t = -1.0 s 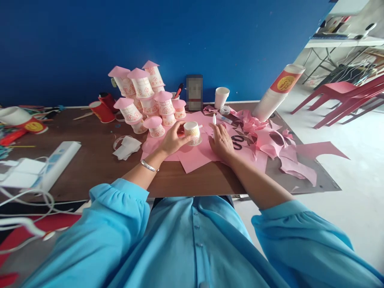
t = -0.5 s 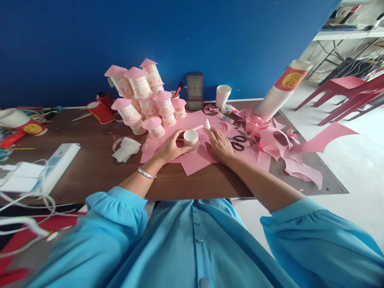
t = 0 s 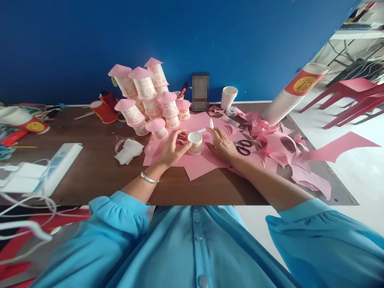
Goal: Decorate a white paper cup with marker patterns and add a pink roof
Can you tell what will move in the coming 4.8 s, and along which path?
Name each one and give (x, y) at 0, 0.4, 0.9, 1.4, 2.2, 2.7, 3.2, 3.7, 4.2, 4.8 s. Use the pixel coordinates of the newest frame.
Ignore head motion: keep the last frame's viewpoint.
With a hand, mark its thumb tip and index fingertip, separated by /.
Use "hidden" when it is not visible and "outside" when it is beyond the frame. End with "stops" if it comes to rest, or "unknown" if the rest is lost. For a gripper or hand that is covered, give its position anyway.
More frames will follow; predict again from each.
white marker with orange tip: (211, 124) (213, 125) (212, 126) (215, 128) (214, 131) (211, 132) (208, 134) (203, 134) (208, 151) (208, 151)
left hand: (191, 144)/(186, 134) (183, 138)/(180, 133) (183, 141)/(183, 137) (182, 140)/(182, 136) (181, 140)/(189, 138) (188, 134)/(191, 134) (197, 131)/(195, 130) (195, 131)/(193, 132) stops
right hand: (207, 143)/(204, 129) (209, 143)/(206, 130) (209, 142)/(206, 132) (217, 135)/(212, 126) (215, 135)/(212, 133) (213, 138)/(209, 134) (211, 138)/(206, 134) (203, 131)/(198, 130) (208, 107)/(203, 94) (211, 119)/(210, 118)

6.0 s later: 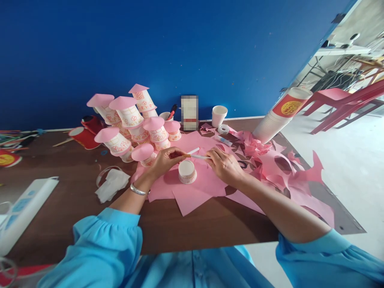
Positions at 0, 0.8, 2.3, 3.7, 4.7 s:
white marker with orange tip: (200, 158) (203, 147) stops
orange marker cap: (187, 155) (195, 146) (195, 142) stops
clear glue tube with blue label: (224, 142) (224, 142) (196, 154) (196, 162) (191, 159)
left hand: (189, 157)/(187, 156) (184, 156)/(183, 152) (190, 158)/(186, 152) (184, 151)/(173, 169) (176, 150)/(169, 169)
right hand: (205, 158)/(204, 159) (208, 147)/(206, 147) (201, 155)/(196, 153) (198, 164)/(190, 160) (198, 161)/(193, 155)

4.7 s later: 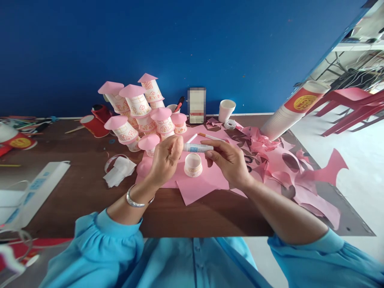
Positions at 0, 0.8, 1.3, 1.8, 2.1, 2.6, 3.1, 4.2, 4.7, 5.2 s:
clear glue tube with blue label: (197, 148) (242, 127) (208, 146) (206, 149) (204, 155) (205, 155) (203, 155) (202, 153) (209, 150) (221, 143)
left hand: (183, 137)/(175, 157) (156, 125)/(156, 146) (179, 156)/(182, 157) (199, 155)/(197, 145) (203, 158)/(200, 152) (201, 159)/(198, 155) (201, 159)/(198, 155) (199, 157)/(196, 154) (202, 166)/(196, 142) (198, 175)/(192, 151)
right hand: (204, 150)/(199, 145) (233, 135)/(228, 126) (209, 146)/(210, 146) (210, 149)/(210, 148) (215, 148)/(213, 168) (216, 148)/(214, 163) (214, 148)/(213, 159) (213, 149)/(212, 164) (214, 149)/(211, 149) (219, 143)/(219, 140)

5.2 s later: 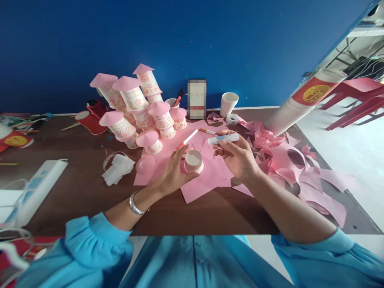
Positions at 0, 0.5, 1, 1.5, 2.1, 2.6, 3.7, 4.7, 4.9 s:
short white patterned paper cup: (193, 162) (198, 162) (200, 166) (199, 164) (197, 163) (195, 162) (192, 157) stops
clear glue tube with blue label: (223, 139) (223, 146) (219, 150) (220, 150) (220, 152) (220, 153) (218, 154) (218, 155) (216, 159)
left hand: (199, 173)/(192, 147) (203, 169)/(197, 153) (205, 172)/(200, 158) (204, 170)/(198, 158) (204, 169)/(196, 156) (203, 167)/(195, 154) (194, 162)/(194, 148) (195, 161)/(189, 148) (195, 161)/(191, 150)
right hand: (221, 140)/(221, 136) (212, 147)/(218, 147) (207, 153)/(215, 152) (208, 153)/(216, 152) (208, 154)/(217, 153) (207, 154)/(216, 153) (209, 156)/(214, 152) (207, 156)/(213, 155) (205, 160)/(212, 158)

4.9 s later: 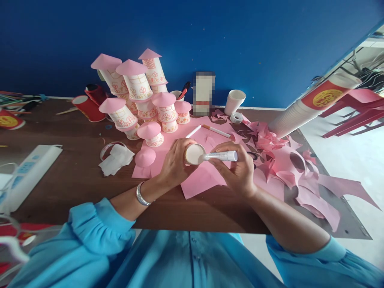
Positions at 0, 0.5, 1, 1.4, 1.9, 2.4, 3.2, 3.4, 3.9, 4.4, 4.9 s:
short white patterned paper cup: (194, 154) (193, 152) (190, 150) (192, 151) (194, 152) (195, 153) (198, 153) (197, 152) (199, 155) (201, 156) (203, 158)
clear glue tube with blue label: (221, 156) (221, 160) (214, 163) (216, 164) (215, 167) (214, 168) (210, 173) (206, 176) (207, 176) stops
left hand: (198, 157)/(195, 145) (196, 156)/(193, 144) (195, 154)/(190, 142) (195, 155)/(191, 142) (196, 154)/(195, 144) (195, 153)/(195, 145) (191, 153)/(197, 145) (192, 154)/(195, 144) (190, 155)/(198, 146) (194, 157)/(200, 147) (198, 159)/(202, 149)
right hand: (210, 157)/(218, 155) (209, 160)/(215, 156) (203, 164)/(208, 161) (203, 165)/(207, 161) (203, 167)/(208, 162) (202, 168)/(206, 164) (198, 172)/(202, 168) (196, 177)/(198, 172) (196, 176)/(198, 171) (196, 176)/(198, 172) (198, 175)/(200, 170)

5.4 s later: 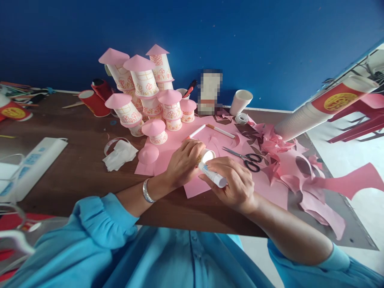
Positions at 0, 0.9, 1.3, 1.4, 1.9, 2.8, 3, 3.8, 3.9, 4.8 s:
short white patterned paper cup: (207, 158) (207, 160) (207, 161) (207, 161) (207, 161) (207, 162) (206, 161) (203, 158) (203, 160) (204, 167)
clear glue tube with blue label: (214, 175) (220, 169) (222, 165) (220, 165) (221, 166) (226, 159) (219, 165) (230, 141) (228, 141) (211, 151)
left hand: (203, 158)/(208, 152) (202, 157)/(208, 151) (200, 157)/(208, 152) (200, 157)/(208, 152) (200, 158)/(208, 152) (202, 159)/(208, 153) (202, 161)/(209, 154) (209, 172)/(202, 151) (207, 172)/(203, 152) (215, 157)/(217, 147)
right hand: (202, 173)/(205, 170) (207, 166)/(212, 163) (209, 163)/(213, 161) (208, 163)/(212, 161) (208, 165)/(213, 163) (214, 159)/(218, 157) (208, 165)/(212, 162) (230, 137)/(228, 137) (228, 138)/(227, 136) (229, 146)/(220, 157)

